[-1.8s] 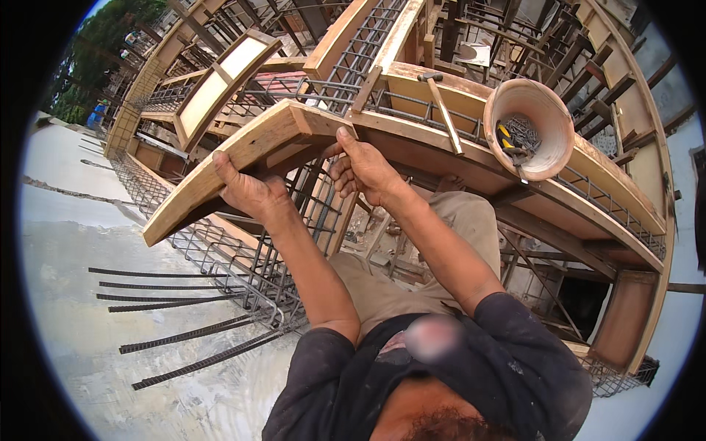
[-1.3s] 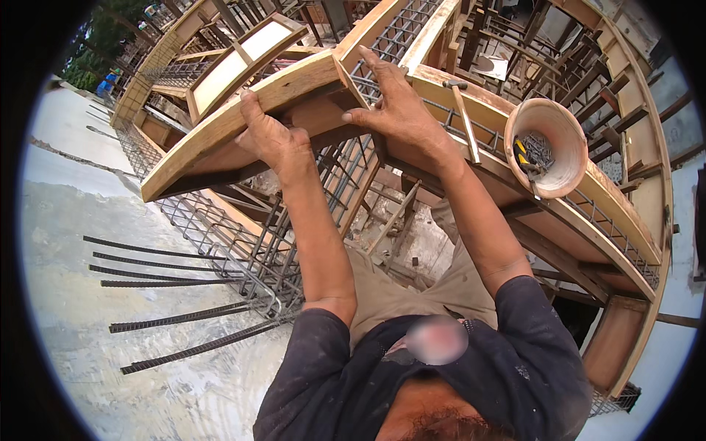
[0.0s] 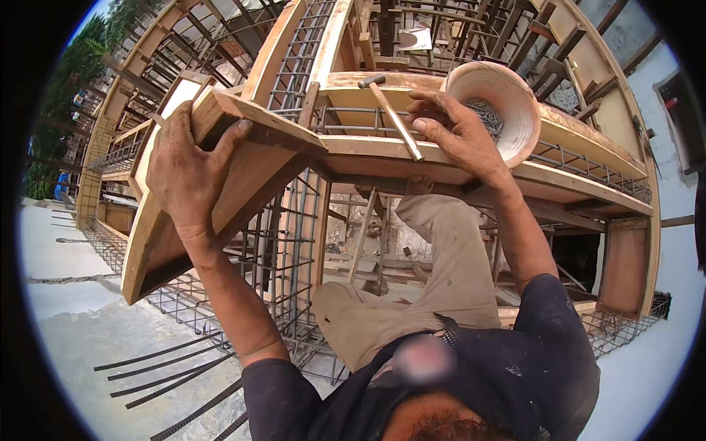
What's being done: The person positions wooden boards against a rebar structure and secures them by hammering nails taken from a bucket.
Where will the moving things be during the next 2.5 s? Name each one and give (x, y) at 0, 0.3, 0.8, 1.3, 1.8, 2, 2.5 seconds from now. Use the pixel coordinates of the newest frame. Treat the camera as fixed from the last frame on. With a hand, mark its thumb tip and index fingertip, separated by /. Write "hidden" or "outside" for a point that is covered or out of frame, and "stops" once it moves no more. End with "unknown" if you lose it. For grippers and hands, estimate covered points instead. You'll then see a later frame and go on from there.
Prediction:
wood-framed plywood panel: (226, 187) (246, 174) (249, 163) (250, 160) stops
left hand: (251, 122)/(192, 100) (223, 132)/(180, 105) (207, 144)/(168, 123) (199, 151)/(160, 131) (206, 148)/(166, 127) stops
right hand: (423, 122)/(417, 94) (522, 112)/(519, 108) (496, 113)/(493, 110) (490, 122)/(490, 117) (496, 123)/(496, 120) (494, 125)/(494, 123) (485, 116)/(487, 120)

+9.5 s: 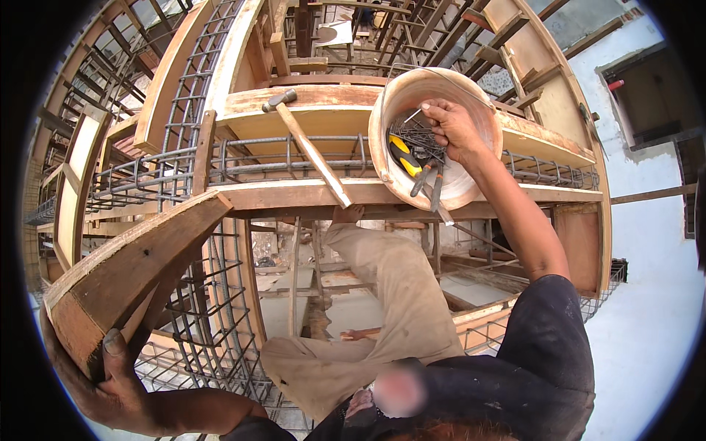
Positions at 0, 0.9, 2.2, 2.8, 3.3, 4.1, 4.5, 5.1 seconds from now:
wood-framed plywood panel: (130, 287) hidden (117, 406) (109, 399) (103, 393) (105, 388) (104, 386) (106, 391)
wooden-handled hammer: (308, 148) (308, 148) (308, 148) (304, 138) (306, 125) (142, 294) hidden hidden
steel nail: (413, 116) hidden hidden hidden hidden (40, 264) hidden hidden
right hand: (424, 107)/(422, 109) (96, 370)/(104, 371) unknown

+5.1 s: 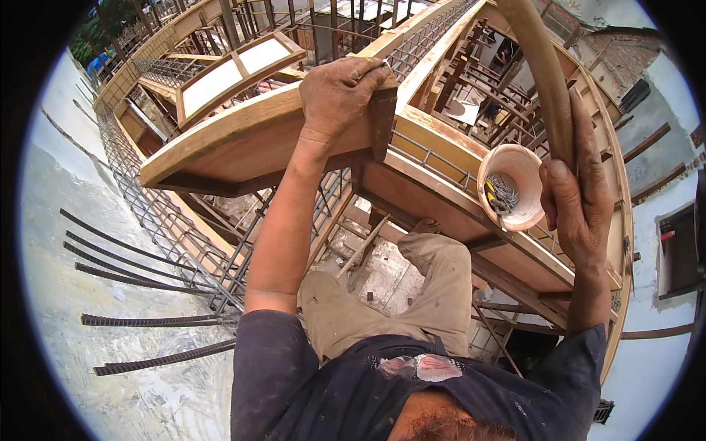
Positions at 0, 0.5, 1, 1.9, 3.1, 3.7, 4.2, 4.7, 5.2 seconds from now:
wood-framed plywood panel: (271, 137) (274, 136) (279, 136) (302, 137) (288, 139) (274, 145) (274, 147) (268, 149) (269, 145)
wooden-handled hammer: (544, 61) (585, 61) (577, 57) (447, 133) (494, 130) (484, 97) (486, 86) (496, 65) (599, 27)
steel nail: (385, 63) (387, 62) (392, 61) (366, 92) (380, 91) (398, 87) (400, 86) (392, 84) (393, 79)
left hand: (387, 72)/(375, 64) (388, 71)/(378, 62) (393, 68)/(382, 61) (380, 130)/(353, 86) (386, 117)/(355, 83) (395, 111)/(363, 79) (395, 115)/(366, 85) (389, 112)/(357, 84) (390, 108)/(357, 81)
right hand: (545, 162)/(557, 102) (559, 154)/(577, 91) (546, 160)/(558, 98) (479, 205)/(474, 168) (491, 239)/(514, 188) (520, 187)/(526, 138) (535, 179)/(536, 120) (543, 165)/(552, 107) (602, 154)/(601, 105)

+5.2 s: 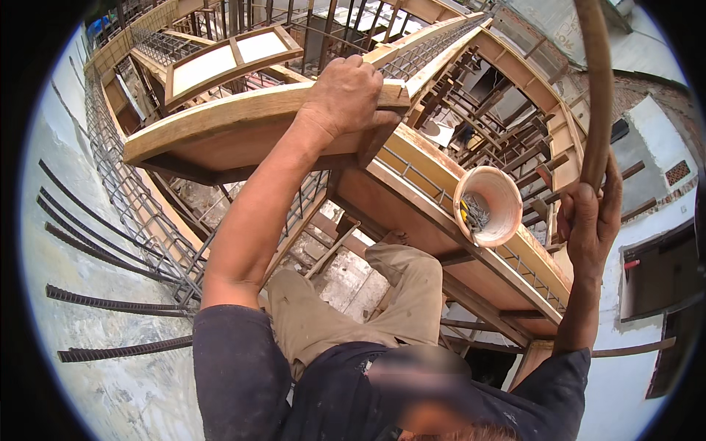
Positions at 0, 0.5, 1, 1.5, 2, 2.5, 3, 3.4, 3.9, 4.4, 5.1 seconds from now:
wood-framed plywood panel: (268, 132) (270, 132) (274, 132) (276, 129) (270, 130) (273, 129) (283, 126) (303, 146) (313, 192) (300, 219) (308, 233)
wooden-handled hammer: (598, 77) (673, 202) (617, 116) (465, 133) (478, 98) (608, 90) (466, 119) (510, 202) (492, 227) stops
steel nail: (400, 90) (399, 92) (404, 93) (407, 94) (397, 96) (397, 94) (403, 94) (388, 120) hidden hidden hidden
left hand: (393, 117)/(367, 85) (392, 120)/(365, 88) (396, 118)/(371, 86) (400, 120)/(374, 88) (390, 116)/(366, 82) (392, 115)/(364, 82) (397, 114)/(372, 78) (385, 142)/(366, 103) (366, 223)/(368, 181) (370, 286)/(366, 265) (307, 141)/(296, 158)
right hand: (584, 178)/(587, 140) (636, 201)/(622, 163) (542, 173)/(543, 171) (486, 198)/(497, 188) (507, 177)/(513, 174) (575, 171)/(567, 162) (480, 190)/(493, 181) (506, 242)/(512, 239) (451, 218)/(457, 208) (371, 215)/(351, 218) (367, 245)/(366, 227)

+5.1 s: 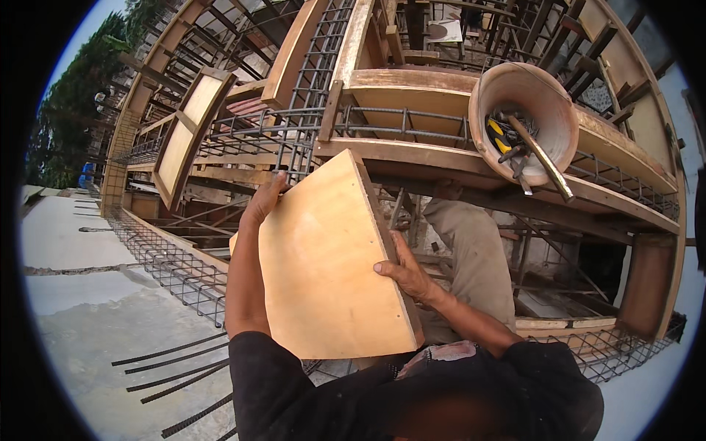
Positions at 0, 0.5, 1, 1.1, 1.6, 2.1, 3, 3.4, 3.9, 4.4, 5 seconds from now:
wood-framed plywood panel: (325, 265) (298, 268) (249, 210) (251, 203) (232, 226) (240, 241) (270, 271) (246, 278) (223, 257) (221, 259) (221, 251)
wooden-handled hammer: (537, 154) (537, 154) (537, 154) (537, 154) (537, 154) (537, 154) (532, 144) (544, 133) (591, 201) (526, 108) (490, 136)
steel nail: hidden hidden hidden hidden hidden (241, 205) (356, 261) (327, 198) (297, 124) (301, 111) (314, 95)
left hand: (278, 168)/(287, 183) (235, 172)/(231, 196) (195, 220)/(175, 210) (217, 204)/(190, 203) (183, 230)/(175, 212) (239, 216)/(238, 194) (358, 279)/(344, 280) (321, 209)/(316, 201) (300, 138)/(302, 122) (309, 127)/(304, 104) (310, 113)/(304, 91)
right hand: (376, 266)/(377, 230) (371, 298)/(365, 241) (363, 186)/(357, 120) (370, 172)/(362, 112) (332, 193)/(329, 103) (343, 203)/(336, 121) (549, 183)/(557, 161) (572, 190)/(569, 171) (553, 313)/(548, 265) (574, 320)/(635, 267) (581, 306)/(624, 242)

